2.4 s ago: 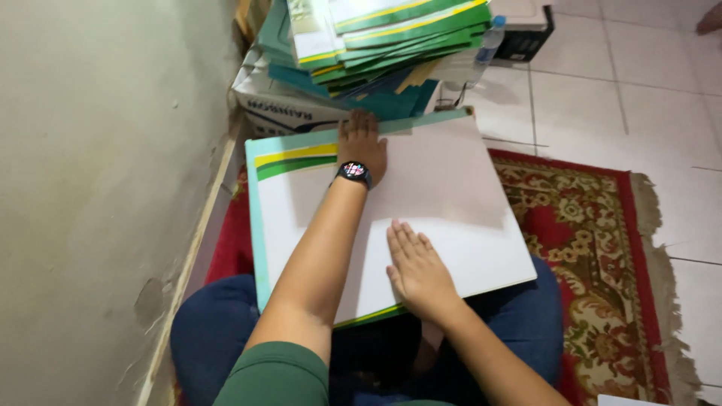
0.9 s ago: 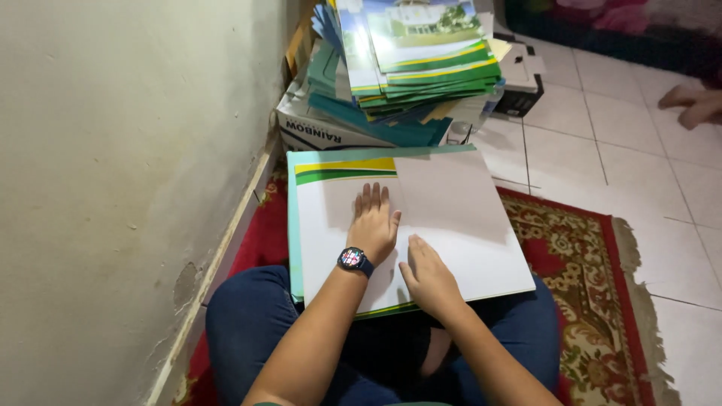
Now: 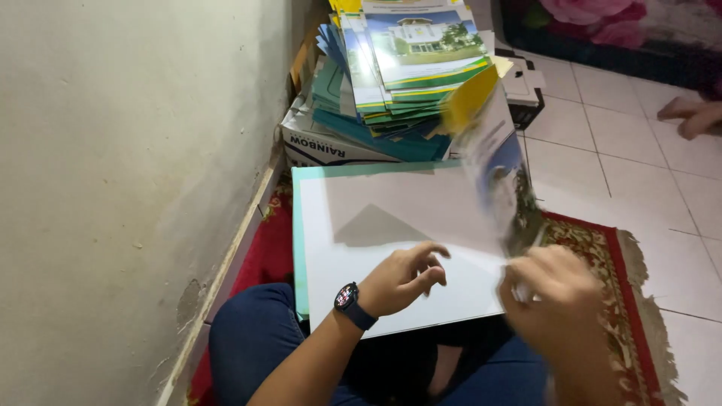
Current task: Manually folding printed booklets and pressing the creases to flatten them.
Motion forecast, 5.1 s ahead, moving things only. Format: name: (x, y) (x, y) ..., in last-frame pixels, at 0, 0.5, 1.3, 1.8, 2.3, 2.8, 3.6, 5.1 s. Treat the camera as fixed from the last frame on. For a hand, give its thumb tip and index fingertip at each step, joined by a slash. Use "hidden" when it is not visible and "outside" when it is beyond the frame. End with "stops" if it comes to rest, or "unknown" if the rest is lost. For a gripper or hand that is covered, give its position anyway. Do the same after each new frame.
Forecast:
green and yellow printed booklet: (496, 164) (439, 235) (471, 71) (449, 57) stops
green and yellow printed booklet: (406, 242) (406, 242) (406, 242) (405, 197) (444, 231) (440, 219) (445, 220) (420, 227)
left hand: (438, 265)/(443, 252) (419, 252)/(423, 264) (412, 241)/(421, 227) (450, 306)/(436, 248) (425, 257)/(414, 229) (421, 256)/(417, 229) (421, 255)/(418, 228) (341, 218)/(342, 206)
right hand: (514, 263)/(513, 278) (503, 307)/(503, 340) (502, 133)/(501, 127) (469, 145)/(462, 140) (523, 258)/(526, 247) (522, 254)/(537, 239) (520, 264)/(492, 242) (422, 274)/(415, 251)

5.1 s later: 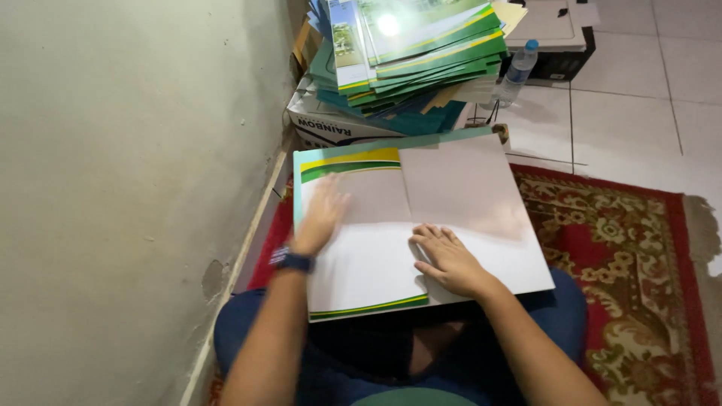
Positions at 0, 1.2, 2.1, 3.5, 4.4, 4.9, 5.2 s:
left hand: (337, 206)/(340, 193) (316, 229)/(310, 235) (315, 223)/(287, 205) (392, 216)/(389, 185) (315, 224)/(303, 228) (310, 224)/(295, 218) (384, 217)/(378, 191)
right hand: (414, 264)/(411, 239) (515, 222)/(514, 228) (509, 215)/(524, 216) (396, 177)/(392, 150) (511, 206)/(524, 210) (511, 210)/(520, 214) (510, 209)/(529, 204)

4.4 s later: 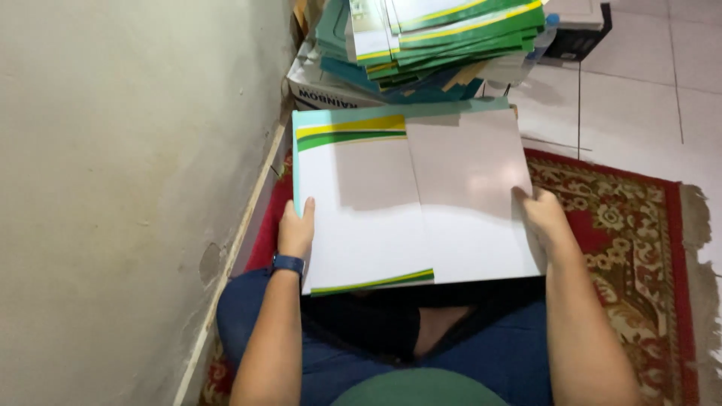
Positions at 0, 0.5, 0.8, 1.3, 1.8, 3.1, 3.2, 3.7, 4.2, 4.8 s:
green and yellow printed booklet: (361, 203) (361, 206) (357, 204) (360, 206) (358, 204) (346, 202) (347, 202) (355, 203) (361, 198) (356, 203)
left hand: (314, 200)/(300, 204) (310, 200)/(293, 193) (387, 194)/(382, 167) (398, 195)/(391, 166) (397, 192)/(392, 164) (401, 139)/(399, 113) (401, 142)/(397, 117) (398, 187)/(392, 157) (407, 178)/(401, 149) (411, 159)/(401, 132)
right hand: (513, 187)/(525, 191) (513, 190)/(521, 195) (514, 189)/(532, 185) (407, 178)/(405, 148) (414, 236)/(414, 203) (409, 236)/(409, 202) (408, 235)/(408, 202) (403, 176)/(401, 145) (413, 214)/(414, 181) (407, 221)/(408, 189)

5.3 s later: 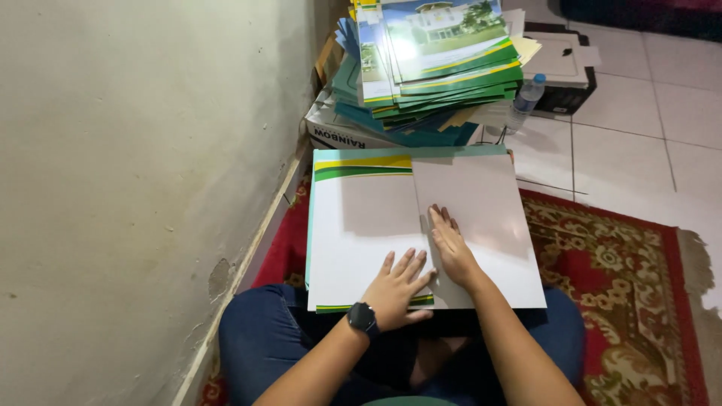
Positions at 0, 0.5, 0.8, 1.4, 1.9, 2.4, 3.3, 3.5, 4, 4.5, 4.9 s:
green and yellow printed booklet: (369, 231) (366, 231) (378, 219) (437, 204) (451, 28) (444, 50) stops
green and yellow printed booklet: hidden hidden hidden (422, 216) (422, 216) (422, 216) (426, 218) (425, 222) (418, 219) (422, 213) (386, 218)
left hand: (427, 313)/(433, 269) (416, 300)/(432, 278) (377, 273)/(384, 247) (350, 267)/(357, 260) (380, 242)/(390, 221) (368, 246)/(400, 238) (454, 309)/(462, 276) (422, 310)/(434, 269) (416, 253)/(419, 227) (417, 251)/(420, 227) (401, 239)/(407, 218)
right hand: (435, 229)/(430, 207) (441, 223)/(426, 209) (439, 243)/(445, 217) (476, 290)/(496, 265) (524, 68)/(538, 28) (389, 242)/(383, 213) (484, 257)/(494, 231) (538, 272)/(555, 259) (547, 255)/(543, 237) (536, 236)/(517, 223) (418, 261)/(414, 246)

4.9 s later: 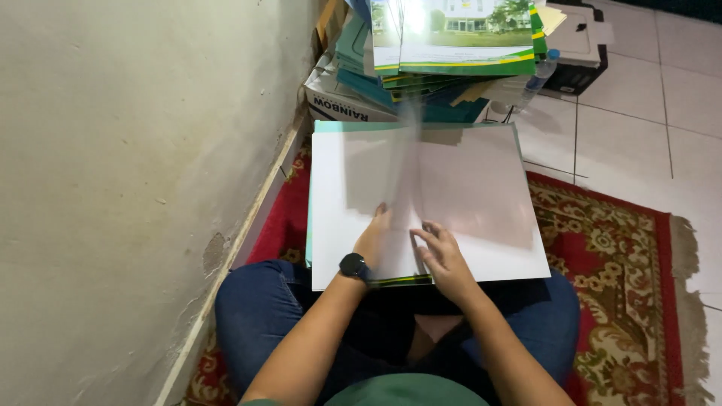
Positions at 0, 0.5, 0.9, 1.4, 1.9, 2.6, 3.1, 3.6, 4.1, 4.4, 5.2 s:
green and yellow printed booklet: (389, 203) (369, 210) (362, 207) (367, 206) (363, 208) (356, 210) (363, 202) (364, 210) (368, 200) (364, 218) (368, 201)
left hand: (403, 226)/(411, 204) (358, 185)/(345, 162) (398, 183)/(398, 157) (397, 181)/(398, 158) (395, 179)/(397, 157) (421, 178)/(420, 155) (408, 166)/(398, 140) (399, 171)/(388, 149) (407, 167)/(399, 144) (418, 173)/(417, 150) (415, 146)/(413, 124)
right hand: (420, 250)/(416, 233) (416, 262)/(408, 236) (409, 231)/(411, 201) (410, 223)/(415, 193) (401, 164)/(404, 137) (407, 258)/(412, 224) (413, 244)/(420, 212) (402, 160)/(407, 136) (418, 233)/(422, 204) (421, 257)/(427, 226) (415, 172)/(416, 147)

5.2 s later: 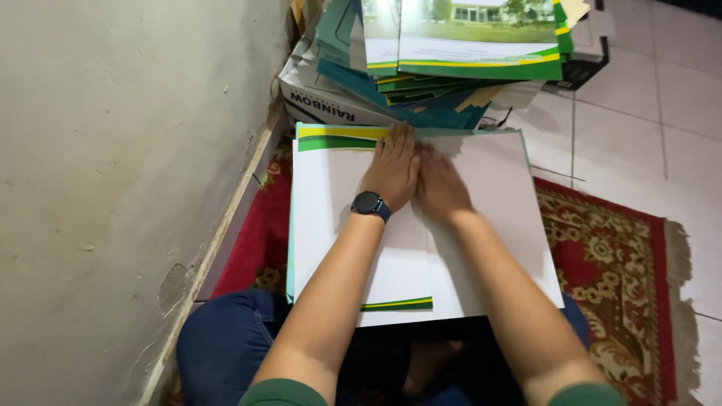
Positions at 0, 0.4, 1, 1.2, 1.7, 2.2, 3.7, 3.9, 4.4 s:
green and yellow printed booklet: (361, 217) (355, 216) (359, 207) (366, 211) (365, 214) (340, 222) (485, 18) (477, 40) (477, 40)
left hand: (416, 158)/(413, 131) (416, 156)/(415, 131) (415, 233)/(411, 193) (419, 304)/(416, 265) (408, 305)/(405, 262) (374, 288)/(383, 260) (297, 215)/(348, 185) (306, 222)/(360, 195) (355, 229)/(394, 206)
right hand: (414, 184)/(414, 155) (417, 268)/(417, 230) (417, 216)/(425, 184) (422, 194)/(425, 166) (420, 254)/(433, 229) (432, 257)/(418, 245) (598, 6)/(602, 11) (599, 71)/(615, 46) (545, 268)/(547, 258)

